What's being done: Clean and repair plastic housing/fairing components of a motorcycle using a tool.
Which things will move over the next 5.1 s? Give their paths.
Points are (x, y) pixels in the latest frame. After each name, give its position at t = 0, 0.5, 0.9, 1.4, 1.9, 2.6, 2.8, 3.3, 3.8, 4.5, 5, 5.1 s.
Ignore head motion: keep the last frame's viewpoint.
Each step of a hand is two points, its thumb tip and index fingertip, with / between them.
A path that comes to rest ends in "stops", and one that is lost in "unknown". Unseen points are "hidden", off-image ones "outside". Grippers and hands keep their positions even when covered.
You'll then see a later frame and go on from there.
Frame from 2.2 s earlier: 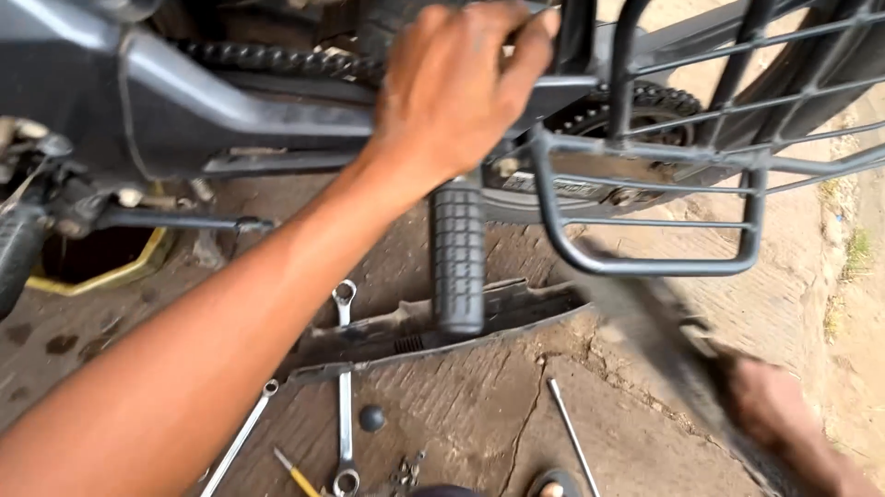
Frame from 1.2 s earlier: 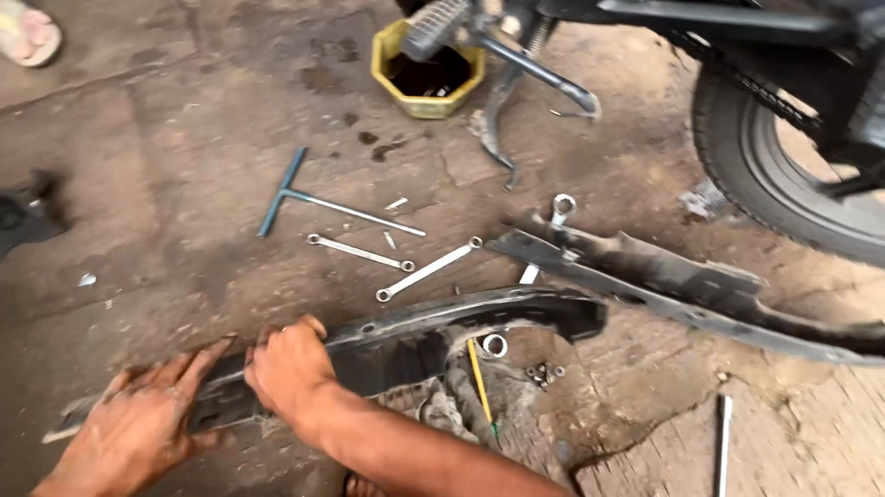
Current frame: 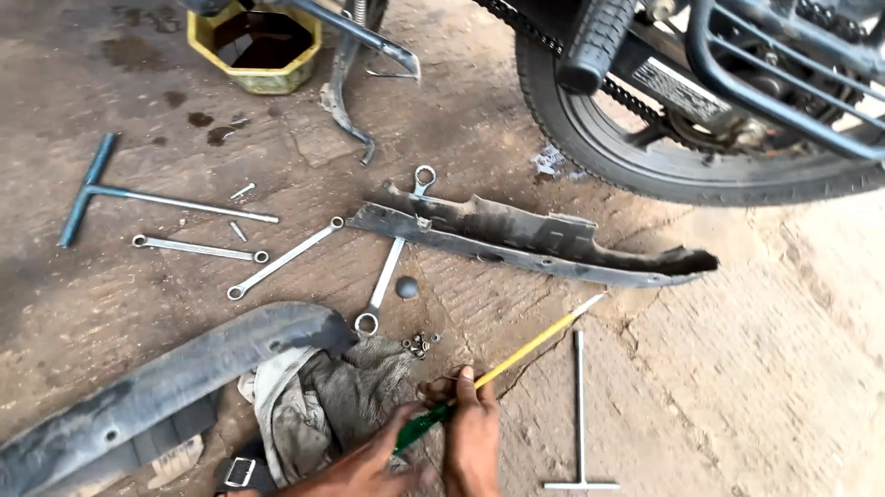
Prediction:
greasy black chain cover half: (526, 242) (526, 242) (526, 242) (526, 242) (526, 242) (526, 242) (526, 242) (526, 242) (526, 242) (524, 246) (418, 170) (478, 156)
yellow screwdriver shaft: (519, 355) (688, 351) (563, 390) stops
green screwdriver handle: (419, 427) (412, 447) stops
dirty grey rag: (325, 407) (325, 407) (340, 452) (332, 449) (335, 448) (324, 423) (317, 438) (344, 413) (332, 401) (367, 390) stops
left hand: (414, 473)/(407, 423) (389, 466)/(397, 414) (350, 429)/(361, 421) (289, 414)/(327, 422) (321, 434)/(322, 426) (323, 441)/(332, 412) (284, 408)/(313, 392) (312, 416)/(313, 410) (310, 416)/(322, 406) (304, 394)/(297, 362) unknown
right hand: (467, 369)/(449, 379) (624, 389)/(624, 383) (445, 403)/(458, 400) (357, 421)/(325, 416) (302, 487)/(312, 429) outside/(325, 439) outside/(303, 453) outside/(308, 475) (327, 484)/(331, 478) (515, 270)/(525, 255) (469, 277)/(460, 251) (490, 296)/(489, 270)

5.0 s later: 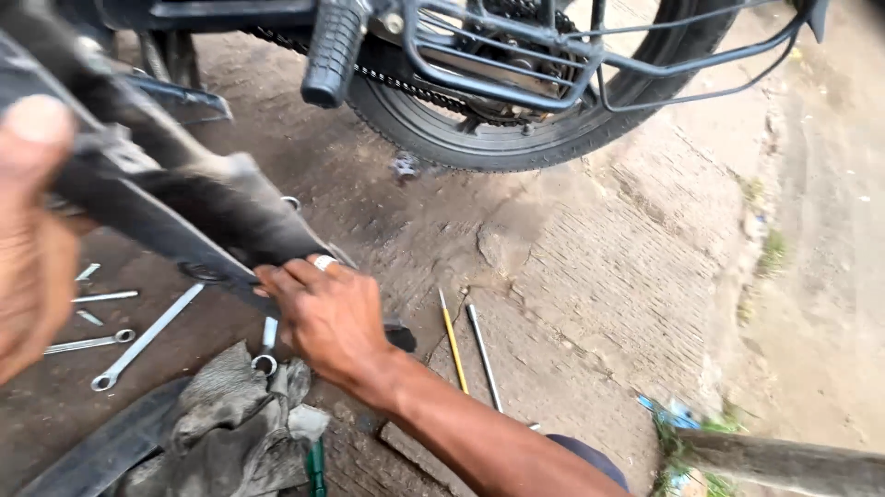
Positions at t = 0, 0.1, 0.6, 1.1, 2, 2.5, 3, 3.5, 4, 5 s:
greasy black chain cover half: (187, 200) (215, 174) (402, 188) (359, 177) (261, 80) (279, 71) (325, 77) (315, 95) (306, 96) (374, 138)
yellow screwdriver shaft: (455, 352) (455, 352) (470, 355) (514, 354) (455, 209) (411, 245) (410, 238) (456, 234) (475, 263) (427, 250)
right hand: (282, 294)/(268, 270) (300, 308)/(295, 283) (477, 388)/(486, 380) (487, 358)/(492, 361) (430, 224)/(437, 206) (412, 246)/(398, 231) (410, 235)/(400, 219) (418, 233)/(404, 220) (429, 256)/(417, 234) (422, 255)/(408, 240)

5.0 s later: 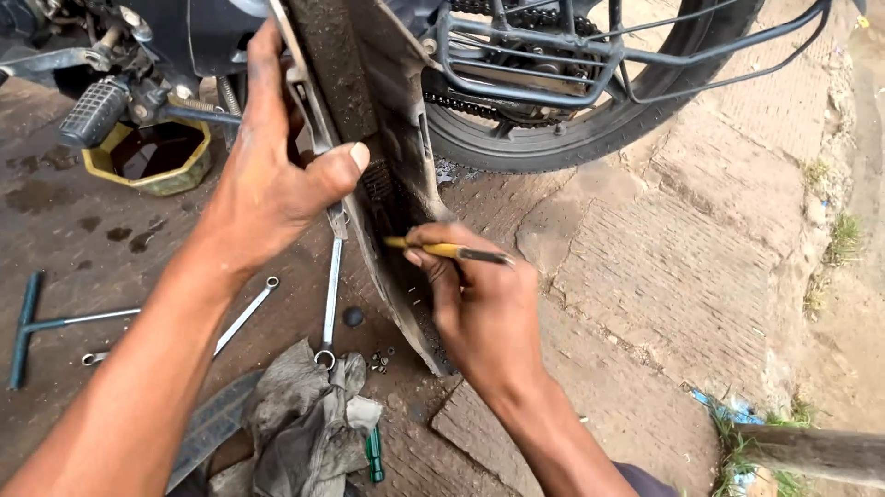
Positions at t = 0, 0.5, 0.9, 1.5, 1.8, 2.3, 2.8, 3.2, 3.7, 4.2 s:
greasy black chain cover half: (376, 166) (372, 152) (358, 135) (367, 131) (361, 137) (363, 137) (346, 163) (337, 165) (351, 164) (361, 169)
yellow screwdriver shaft: (440, 250) (455, 213) (457, 214) (488, 231) (453, 251) (472, 227) (412, 285) (412, 392) (409, 351) (415, 351)
left hand: (360, 168)/(288, 12) (355, 164)/(282, 6) (360, 158)/outside (359, 149)/(268, 0) (361, 152)/(271, 1) (366, 163)/(276, 1) (333, 190)/(272, 33) (293, 178)/(254, 65) (305, 185)/(272, 60) (320, 192)/(276, 56)
right hand: (435, 253)/(422, 242) (441, 217)/(443, 200) (426, 212)/(425, 192) (421, 213)/(421, 203) (412, 226)/(396, 212) (427, 228)/(415, 211) (399, 282)/(403, 269) (398, 410)/(396, 383) (411, 382)/(418, 351) (425, 387)/(427, 351)

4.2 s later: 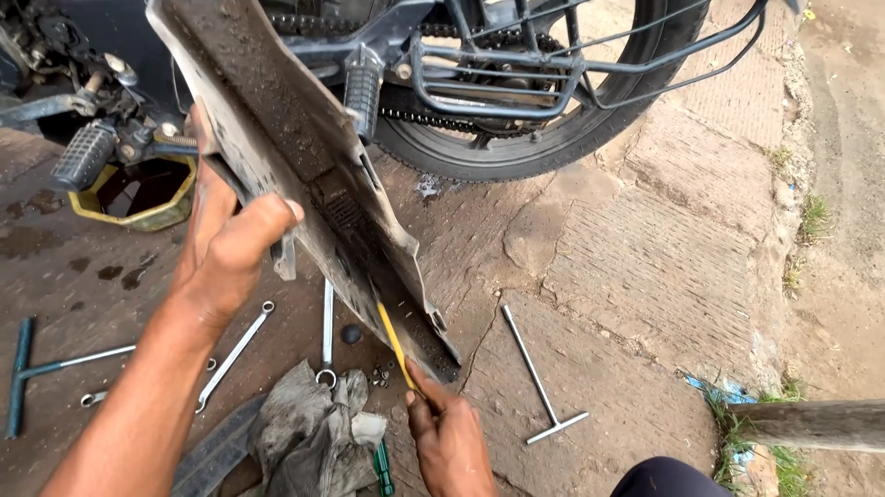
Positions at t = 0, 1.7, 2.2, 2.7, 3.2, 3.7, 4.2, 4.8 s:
greasy black chain cover half: (329, 186) hidden (341, 182) (385, 196) (369, 189) (372, 181) (371, 180) (362, 181)
yellow screwdriver shaft: (401, 362) hidden (396, 367) (413, 374) (397, 368) (399, 358) (389, 357) (420, 348)

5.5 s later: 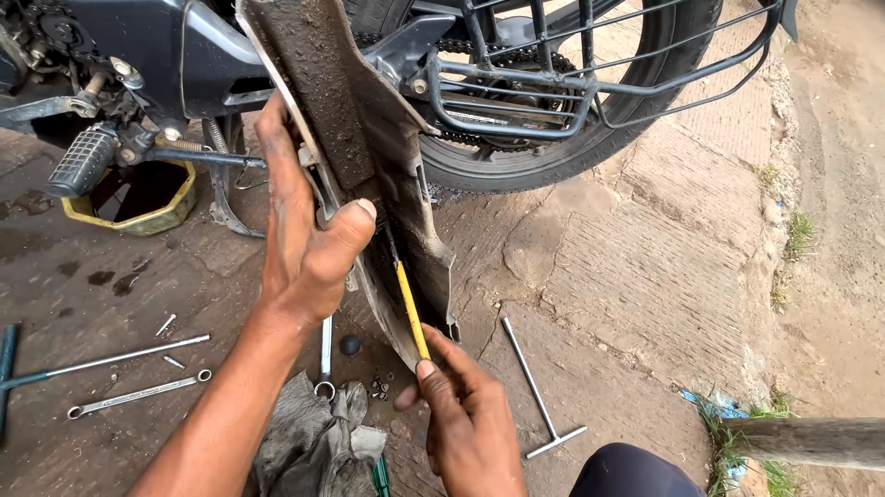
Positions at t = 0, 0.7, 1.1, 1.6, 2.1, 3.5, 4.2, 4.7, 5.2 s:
greasy black chain cover half: (371, 186) (348, 195) (346, 194) (342, 194) stops
yellow screwdriver shaft: (422, 348) (412, 339) (418, 326) (431, 319) (406, 328) (417, 317) (413, 310) (437, 307) (424, 312)
left hand: (370, 220)/(296, 89) (325, 208)/(257, 102) (329, 212)/(264, 105) (331, 208)/(254, 98) (319, 211)/(264, 99) (328, 231)/(261, 100) (331, 223)/(261, 92) (318, 216)/(251, 94) (333, 231)/(268, 95)
right hand: (415, 361)/(422, 327) (416, 352)/(417, 311) (423, 351)/(410, 291) (438, 339)/(424, 294) (412, 349)/(399, 306) (418, 339)/(411, 291) (411, 336)/(410, 290) (431, 334)/(428, 279) (421, 349)/(409, 293)

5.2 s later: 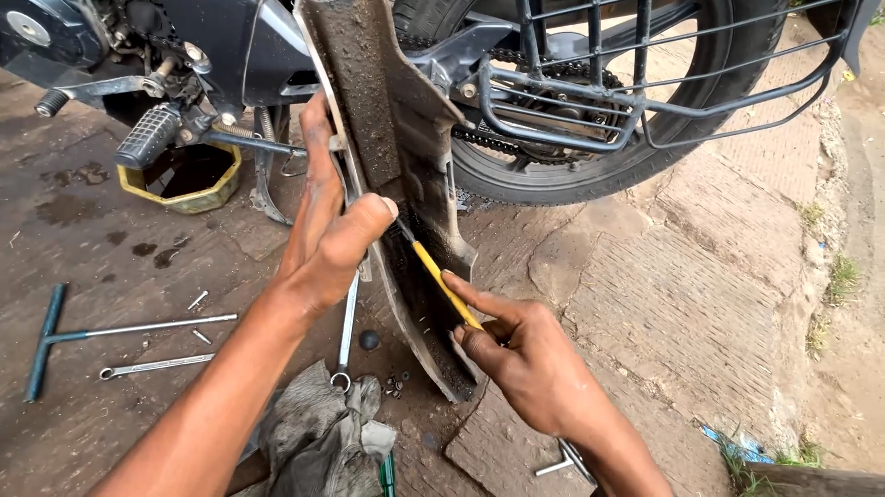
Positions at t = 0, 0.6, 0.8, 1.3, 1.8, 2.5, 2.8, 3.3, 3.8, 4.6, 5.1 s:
greasy black chain cover half: (394, 186) (405, 181) (400, 186) (411, 181) (400, 191) (412, 177) (403, 182) (406, 186) (403, 189) (409, 190) (422, 206)
yellow screwdriver shaft: (459, 306) (444, 303) (454, 298) (457, 295) (430, 313) (435, 307) (408, 326) (420, 354) (422, 346) (460, 375) (437, 387)
left hand: (388, 217)/(337, 83) (400, 207)/(339, 81) (394, 213)/(340, 84) (403, 201)/(351, 71) (394, 203)/(346, 77) (395, 209)/(335, 89) (392, 216)/(338, 96) (398, 218)/(343, 95) (393, 223)/(343, 101) (383, 244)/(370, 171) (419, 258)/(357, 127)
right hand: (454, 342)/(445, 287) (444, 326)/(443, 276) (456, 325)/(452, 278) (446, 325)/(450, 285) (438, 334)/(446, 290) (440, 334)/(444, 288) (411, 352)/(418, 305) (425, 372)/(431, 344) (427, 368)/(435, 332) (458, 346)/(449, 342) (442, 361)/(433, 348)

